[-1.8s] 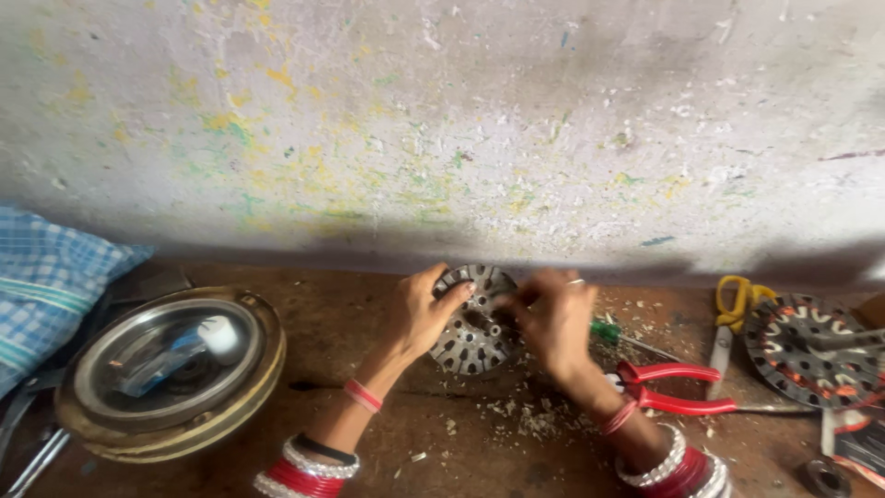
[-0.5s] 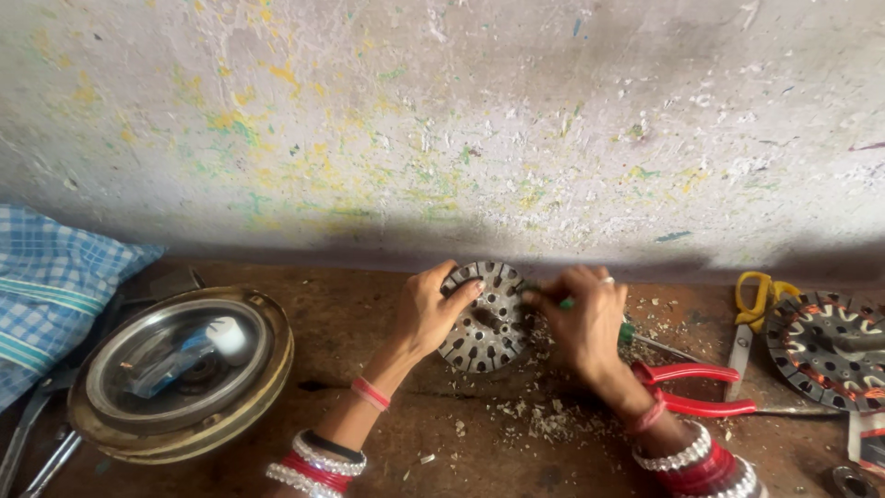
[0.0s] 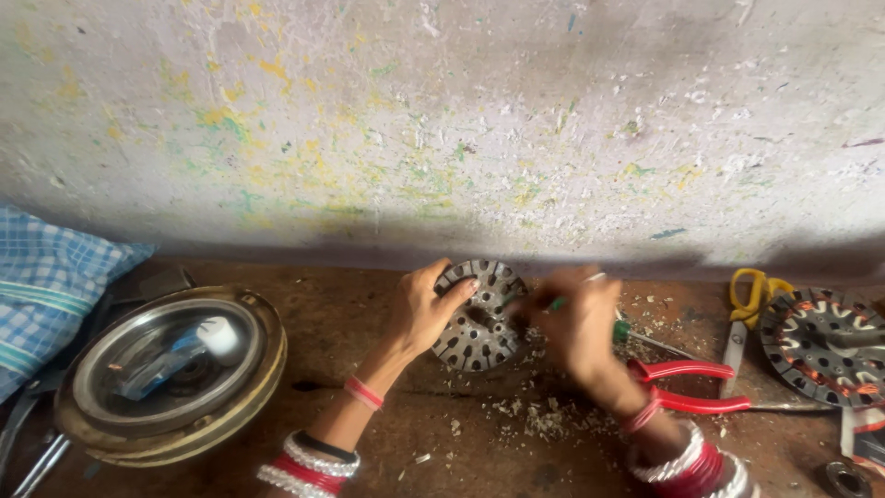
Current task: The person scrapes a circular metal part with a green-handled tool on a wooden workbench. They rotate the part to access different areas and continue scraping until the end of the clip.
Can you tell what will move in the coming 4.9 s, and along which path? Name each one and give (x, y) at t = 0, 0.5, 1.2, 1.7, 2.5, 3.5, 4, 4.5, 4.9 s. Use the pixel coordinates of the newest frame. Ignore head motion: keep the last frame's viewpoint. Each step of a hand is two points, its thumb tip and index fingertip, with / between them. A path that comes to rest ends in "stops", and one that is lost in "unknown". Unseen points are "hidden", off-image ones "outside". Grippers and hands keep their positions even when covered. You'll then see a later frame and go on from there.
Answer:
round slotted metal stator with shaft: (477, 315) (481, 317) (486, 314) (472, 319) (467, 318) (471, 316) (459, 310) stops
green-backed brown sandpaper piece: (536, 306) (519, 342) (544, 297) (550, 307) (502, 346) (497, 384) stops
dark green sandpaper strip: hidden hidden hidden hidden hidden (577, 394) (577, 394) (577, 394) (587, 411)
left hand: (473, 282)/(465, 289) (478, 279)/(456, 254) (481, 307)/(489, 271) (475, 292)/(464, 282) (480, 297)/(466, 276) (475, 295)/(466, 270) (460, 284)/(455, 279) (451, 281)/(448, 276) (452, 280)/(447, 278)
right hand: (509, 287)/(521, 299) (504, 322)/(524, 320) (567, 295)/(555, 291) (566, 292)/(547, 285) (494, 358)/(500, 302) (595, 321)/(582, 310) (542, 364)/(541, 362) (569, 376)/(568, 375) (562, 397)/(561, 393)

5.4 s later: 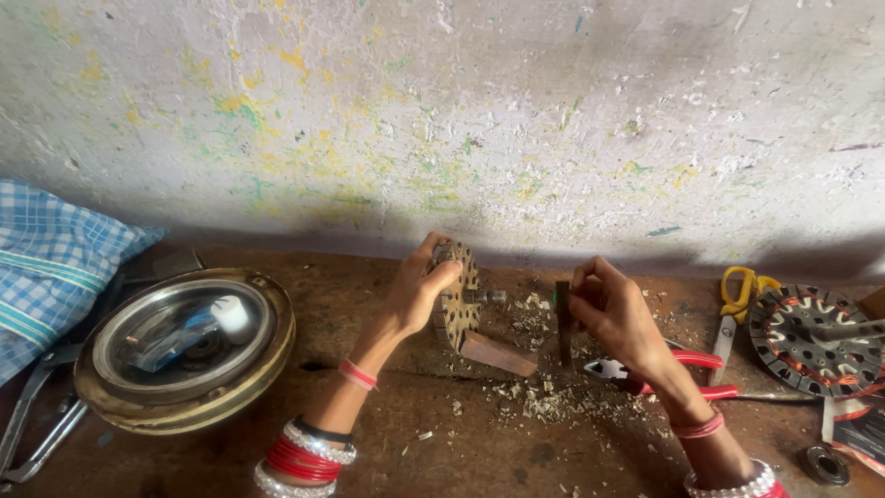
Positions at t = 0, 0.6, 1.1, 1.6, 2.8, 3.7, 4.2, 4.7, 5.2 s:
round slotted metal stator with shaft: (458, 296) (467, 302) (467, 303) (469, 305) (466, 304) (472, 306) stops
dark green sandpaper strip: (564, 321) (554, 297) (511, 314) (504, 319) (502, 322) (508, 310) (504, 328) (509, 317) (506, 321)
left hand: (460, 271)/(453, 268) (475, 274)/(469, 266) (480, 278)/(466, 264) (481, 279)/(467, 260) (474, 275)/(464, 264) (478, 284)/(468, 267) (487, 291)/(474, 270) stops
right hand: (575, 300)/(567, 296) (552, 312)/(555, 275) (516, 318)/(511, 286) (499, 330)/(505, 290) (499, 295)/(508, 299) (527, 304)/(509, 296) (500, 322)/(503, 337) (503, 314)/(500, 335) (510, 298)/(498, 328)

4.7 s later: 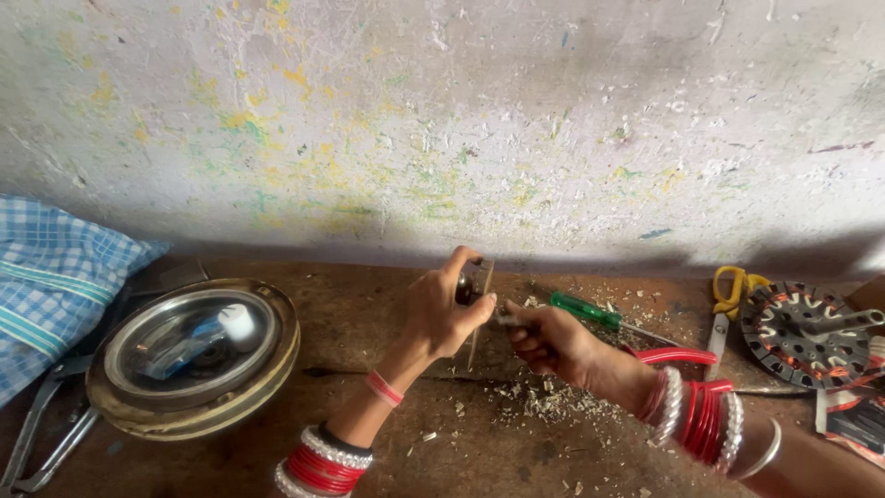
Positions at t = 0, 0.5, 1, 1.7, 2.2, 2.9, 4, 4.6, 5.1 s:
dark green sandpaper strip: (510, 320) (509, 323) (498, 334) (497, 335) (495, 337) (505, 325) (505, 316) (516, 322) (499, 313)
left hand: (490, 298)/(478, 275) (492, 298)/(480, 277) (490, 288)/(474, 283) (493, 301)/(480, 282) (491, 294)/(477, 280) (491, 299)/(480, 280) (479, 284)/(470, 274) stops
right hand: (505, 318)/(503, 339) (512, 302)/(501, 332) (497, 309)/(509, 316) (496, 307)/(497, 330) (500, 310)/(512, 326) (509, 304)/(502, 339) (518, 318)/(514, 293) (506, 310)/(506, 331) (507, 300)/(499, 325)

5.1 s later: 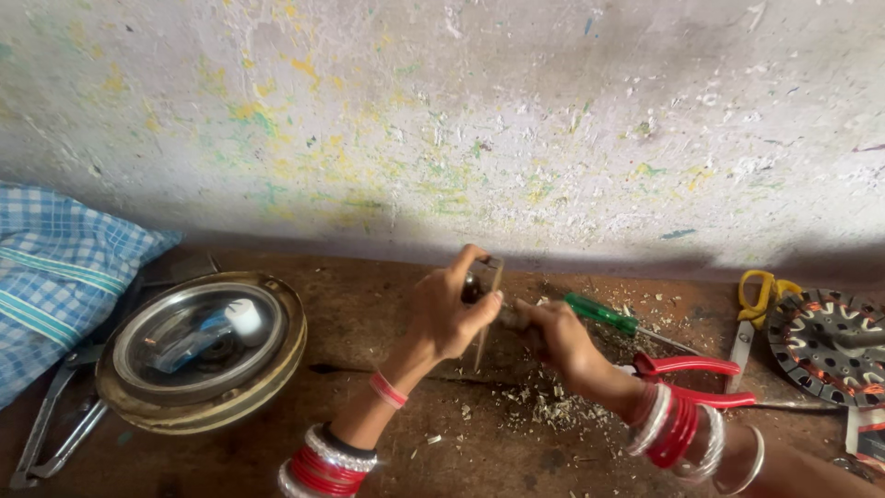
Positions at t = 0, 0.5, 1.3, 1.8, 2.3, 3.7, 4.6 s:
right hand: (523, 304)/(514, 331) (518, 321)/(529, 318) (520, 316)/(521, 295) (513, 304)/(520, 309) (523, 313)/(512, 299) (515, 314)/(517, 328) (508, 309)/(515, 324)

